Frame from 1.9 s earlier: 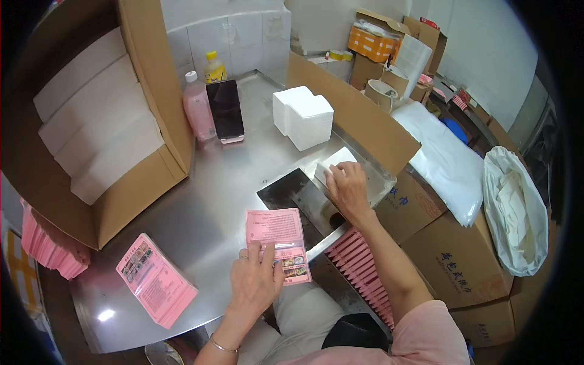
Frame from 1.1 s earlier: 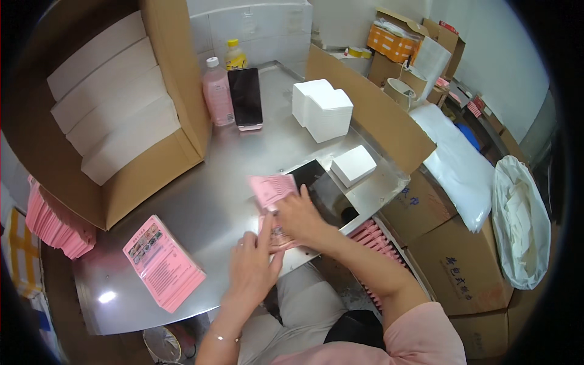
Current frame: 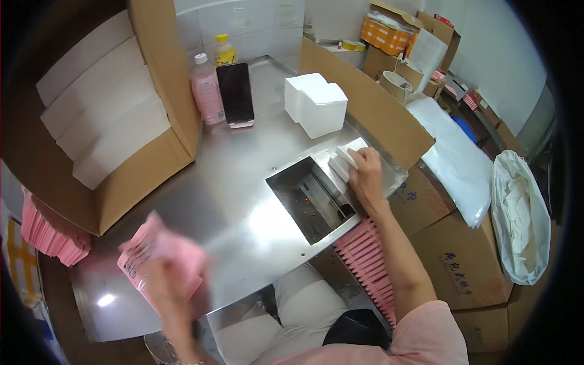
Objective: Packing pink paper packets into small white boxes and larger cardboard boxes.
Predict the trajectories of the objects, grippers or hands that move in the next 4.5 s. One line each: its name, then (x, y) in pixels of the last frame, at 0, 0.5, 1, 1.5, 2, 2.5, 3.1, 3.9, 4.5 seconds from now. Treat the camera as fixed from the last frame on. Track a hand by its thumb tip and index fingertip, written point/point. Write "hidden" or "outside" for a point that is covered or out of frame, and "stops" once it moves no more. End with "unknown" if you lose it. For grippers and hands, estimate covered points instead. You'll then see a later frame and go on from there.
pink printed packet sleeve: (171, 255) (266, 221) (261, 229) (277, 230) (307, 212) (327, 205) hidden hidden hidden
pink printed packet sleeve: hidden (156, 271) (156, 271) (156, 271) (156, 271) (189, 244) (245, 235) (276, 238) (257, 231)
small bunch of white tissues: hidden hidden (347, 160) (275, 246) hidden hidden hidden hidden hidden
small bunch of white tissues: hidden hidden hidden hidden hidden (346, 161) (347, 162) (307, 188) (254, 236)
left hand: (183, 275)/(180, 268) (279, 256)/(253, 221) (276, 248)/(255, 230) (272, 262)/(265, 225) (210, 289)/(203, 273) (189, 267)/(182, 253) (245, 254)/(246, 248) (273, 263)/(268, 244) (270, 257)/(243, 232)
right hand: (350, 167)/(348, 152) (261, 239)/(252, 221) (341, 170)/(342, 165) (279, 270)/(268, 258) (317, 199)/(319, 192) (339, 173)/(343, 171) (340, 175)/(343, 171) (320, 208)/(314, 191) (324, 190)/(333, 172)

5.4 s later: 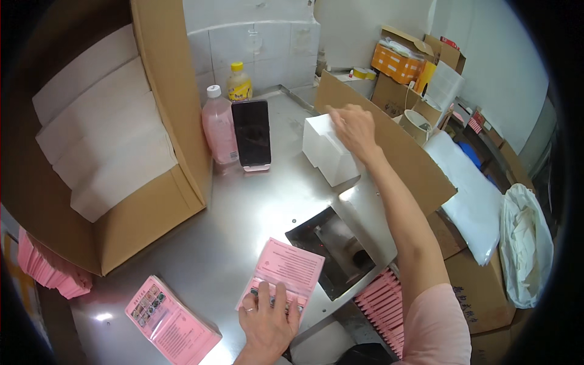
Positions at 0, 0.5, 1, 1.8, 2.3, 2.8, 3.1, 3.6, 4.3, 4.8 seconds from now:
pink printed packet sleeve: (282, 278) (281, 280) (281, 280) (296, 283) (321, 245) (349, 255) hidden hidden hidden hidden
pink printed packet sleeve: (172, 322) (172, 322) (172, 322) (172, 322) (172, 322) (185, 305) (273, 289) (290, 292) (276, 287) (271, 282)
tall white tissue stack: (339, 159) (382, 219) (392, 224) (402, 243) stops
tall white tissue stack: (318, 139) (357, 193) (368, 192) stops
small bunch of white tissues: hidden hidden hidden hidden hidden (386, 197) (389, 194) (390, 196) (289, 303) (265, 287)
left hand: (292, 303)/(280, 287) (287, 301)/(277, 285) (288, 297)/(277, 283) (287, 313)/(285, 285) (259, 335)/(263, 329) (198, 326)/(196, 319) (280, 309)/(280, 304) (298, 311)/(295, 307) (290, 318)/(280, 290) (291, 301)/(268, 283)
right hand: (326, 118)/(331, 120) (363, 163)/(361, 166) (394, 190)/(400, 184) (305, 323)/(291, 314) (332, 259)/(328, 252) (382, 209)/(382, 200) (385, 209)/(385, 199) (386, 210)/(386, 200) (296, 316)/(285, 303) (379, 217)/(383, 202)

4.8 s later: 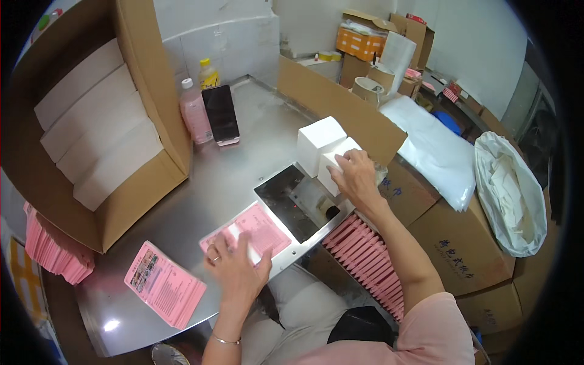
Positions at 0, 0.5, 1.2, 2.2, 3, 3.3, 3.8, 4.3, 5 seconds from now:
pink printed packet sleeve: (246, 237) (272, 248) (270, 245) (261, 241) (314, 200) hidden hidden hidden hidden
pink printed packet sleeve: (164, 283) (164, 283) (164, 283) (164, 283) (160, 274) (270, 247) (237, 245) (256, 242) (289, 208)
small bunch of white tissues: (341, 152) (291, 204) hidden hidden hidden hidden hidden hidden hidden
small bunch of white tissues: hidden hidden (340, 155) (260, 249) hidden hidden hidden hidden hidden
small bunch of white tissues: hidden hidden hidden hidden (344, 152) (285, 205) (238, 242) hidden hidden
left hand: (266, 253)/(243, 236) (267, 269)/(259, 247) (264, 268)/(255, 245) (261, 268)/(246, 234) (169, 294)/(165, 285) (274, 272)/(267, 249) (259, 259)/(239, 235) (266, 263)/(247, 247) (234, 295)/(235, 277)
right hand: (336, 169)/(338, 155) (318, 202)/(306, 189) (338, 167)/(340, 159) (272, 265)/(259, 256) (339, 171)/(339, 161) (305, 230)/(293, 216) (311, 210)/(308, 192) (342, 176)/(339, 160) (303, 216)/(298, 212)

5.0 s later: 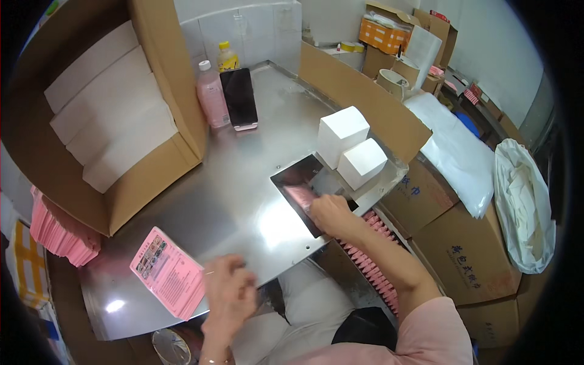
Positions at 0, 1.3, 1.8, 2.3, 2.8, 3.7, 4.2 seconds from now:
pink printed packet sleeve: (169, 272) (253, 231) (286, 241) (287, 203) (265, 213) (330, 198) hidden
small bunch of white tissues: hidden (360, 154) (307, 195) (270, 204) hidden hidden hidden
left hand: (240, 288)/(242, 269) (267, 250)/(248, 232) (280, 263)/(271, 235) (280, 258)/(271, 231) (276, 254)/(267, 218) (175, 273)/(168, 256) (221, 264)/(219, 257)
right hand: (316, 209)/(311, 204) (348, 174)/(354, 159) (317, 224)/(307, 209) (279, 218)/(272, 190) (269, 234)/(261, 219) (355, 172)/(355, 163) (368, 170)/(366, 151)

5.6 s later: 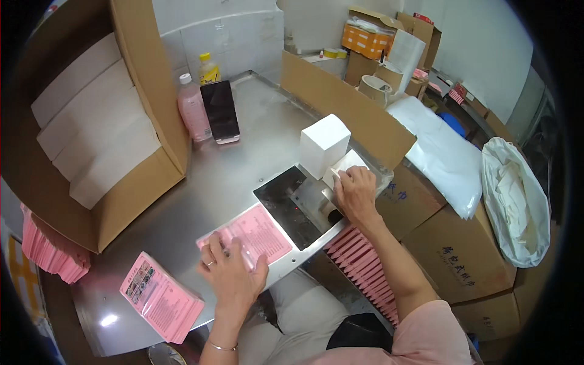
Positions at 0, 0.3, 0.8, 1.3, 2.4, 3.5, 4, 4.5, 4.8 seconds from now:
pink printed packet sleeve: (245, 240) (274, 245) (270, 218) (318, 209) hidden hidden hidden hidden hidden
pink printed packet sleeve: (161, 296) (161, 296) (161, 296) (160, 271) (242, 246) (292, 205) (318, 205) hidden hidden
pink printed packet sleeve: hidden hidden hidden hidden (161, 278) (161, 278) (161, 278) (156, 272) (231, 251)
small bunch of white tissues: hidden hidden hidden hidden hidden hidden (350, 172) (325, 130) (325, 130)
left hand: (261, 255)/(237, 239) (272, 264)/(258, 245) (258, 272)/(259, 249) (159, 279)/(150, 266) (256, 263)/(236, 243) (250, 288)/(240, 259) (162, 285)/(150, 275) (157, 283)/(155, 282) (229, 275)/(228, 270)
right hand: (339, 179)/(343, 170) (343, 188)/(340, 174) (273, 216)/(271, 210) (341, 183)/(345, 178) (326, 202)/(328, 186) (294, 212)/(297, 211) (348, 188)/(351, 175) (325, 144)/(323, 133) (320, 142)/(322, 134)

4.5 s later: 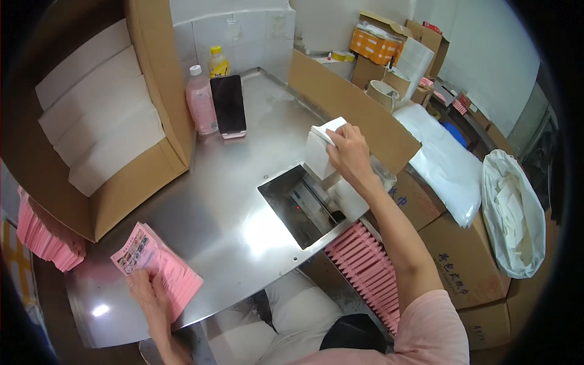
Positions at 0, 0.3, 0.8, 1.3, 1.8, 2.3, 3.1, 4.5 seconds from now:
pink printed packet sleeve: (153, 266) (231, 247) (256, 239) (248, 230) (250, 241) (251, 237) (318, 206) hidden
pink printed packet sleeve: hidden (157, 272) (157, 272) (157, 272) (157, 272) (157, 272) (160, 266) (246, 237)
tall white tissue stack: (325, 152) (325, 152) (325, 152) (325, 152) (325, 152) (325, 152) (327, 153) (345, 165)
small bunch of white tissues: (328, 132) (328, 132) (264, 261) (244, 235) hidden hidden hidden hidden
small bunch of white tissues: hidden hidden hidden (329, 131) (326, 135) (261, 263) hidden hidden
left hand: (152, 277)/(151, 277) (226, 272)/(225, 267) (269, 276)/(249, 242) (267, 261)/(246, 240) (268, 260)/(244, 244) (260, 272)/(247, 239) (157, 282)/(145, 265) (267, 263)/(247, 233)
right hand: (327, 146)/(326, 135) (323, 143)/(325, 136) (276, 274)/(263, 263) (320, 148)/(323, 132) (323, 147)/(323, 141) (282, 256)/(271, 245) (324, 162)/(332, 135) (275, 248)/(267, 236)

